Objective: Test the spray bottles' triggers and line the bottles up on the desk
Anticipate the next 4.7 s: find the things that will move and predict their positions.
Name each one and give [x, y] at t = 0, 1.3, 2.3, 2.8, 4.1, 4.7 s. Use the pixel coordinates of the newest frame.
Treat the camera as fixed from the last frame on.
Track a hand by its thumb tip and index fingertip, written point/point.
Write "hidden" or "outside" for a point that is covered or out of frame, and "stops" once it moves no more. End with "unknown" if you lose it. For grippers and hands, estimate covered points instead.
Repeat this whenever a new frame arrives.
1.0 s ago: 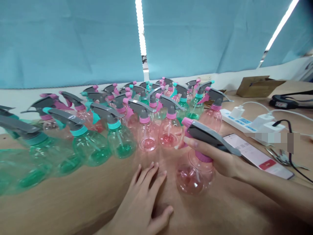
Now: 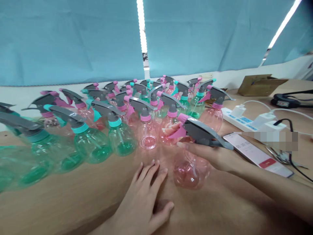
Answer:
pink spray bottle: [193, 160] [198, 159] [207, 159] [198, 125] [193, 120] [193, 120]
left hand: [167, 202]/[169, 172] [167, 199]/[169, 172] [168, 199]/[168, 172] [169, 193]/[170, 170] [191, 205]/[198, 185] [188, 203]/[198, 182]
right hand: [180, 144]/[183, 147] [188, 142]/[200, 150] [205, 168]/[203, 142] [195, 124]/[200, 117] [263, 162]/[257, 154] [233, 123]/[237, 114]

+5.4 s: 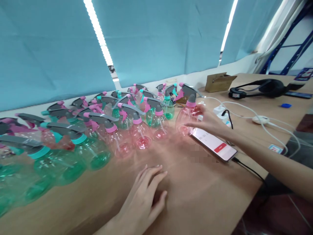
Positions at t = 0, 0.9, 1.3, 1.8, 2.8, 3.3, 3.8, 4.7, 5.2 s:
pink spray bottle: [188, 115] outside outside outside [58, 220] [68, 214] [51, 224] [52, 222] [40, 229]
left hand: [160, 191]/[168, 176] outside/[129, 197] outside/[111, 198] outside/[105, 194] outside/[114, 197] outside/[113, 198] unknown
right hand: [184, 125]/[189, 109] outside/[102, 205] outside [75, 202]/[89, 199] [95, 178]/[100, 176] [88, 185]/[89, 171] [75, 196]/[74, 174] [87, 185]/[81, 176] [104, 182]/[110, 182]

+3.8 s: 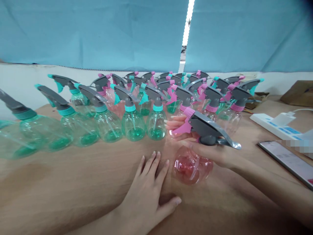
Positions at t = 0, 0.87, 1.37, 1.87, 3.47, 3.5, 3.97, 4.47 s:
right hand: [177, 144]/[168, 127] [181, 141]/[174, 130] [193, 145]/[204, 147] [190, 145]/[195, 150] [189, 145]/[192, 146] [190, 145]/[193, 146] [196, 146]/[207, 149] [195, 146]/[204, 149]

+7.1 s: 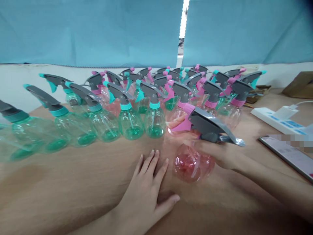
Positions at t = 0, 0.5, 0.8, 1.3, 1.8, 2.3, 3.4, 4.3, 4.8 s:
pink spray bottle: [196, 154] [196, 153] [196, 154] [196, 154] [196, 154] [196, 153] [192, 148] [277, 107] [248, 110]
right hand: [187, 142]/[195, 145] [184, 140]/[197, 146] [184, 140]/[189, 142] [186, 142]/[185, 141] [192, 141]/[197, 144] [195, 142]/[206, 145] [194, 158]/[189, 134] [307, 98]/[293, 98] [259, 101]/[271, 104]

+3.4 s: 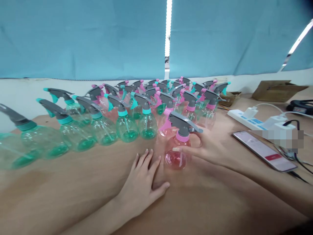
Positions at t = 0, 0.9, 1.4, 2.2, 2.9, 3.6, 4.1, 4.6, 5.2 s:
pink spray bottle: [179, 145] [244, 109] [226, 111] [223, 116] stops
green spray bottle: [12, 150] [12, 150] [12, 150] [12, 150] [12, 150] [20, 149] [26, 148] [65, 155] [132, 167]
left hand: [168, 184]/[161, 159] [208, 173]/[204, 153] [217, 168]/[213, 150] [194, 168]/[197, 153] [26, 212]/[36, 197] unknown
right hand: [176, 149]/[172, 131] [250, 103]/[245, 103] [226, 105]/[235, 107] [237, 116]/[239, 106] [57, 194]/[61, 173] [9, 199]/[23, 176] [19, 187]/[36, 162] [7, 197]/[27, 167] [84, 164]/[97, 146]

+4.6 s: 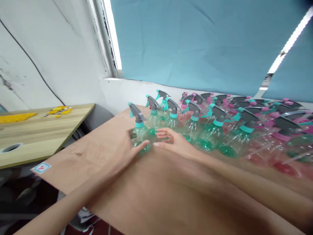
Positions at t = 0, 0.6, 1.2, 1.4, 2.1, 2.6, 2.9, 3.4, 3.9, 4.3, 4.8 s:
green spray bottle: [165, 132] [254, 174] outside outside outside outside outside outside outside outside outside
right hand: [155, 145]/[156, 132] [237, 149]/[229, 138] outside outside [311, 163]/[303, 167] [309, 163]/[298, 164] [308, 164]/outside [304, 164]/outside unknown

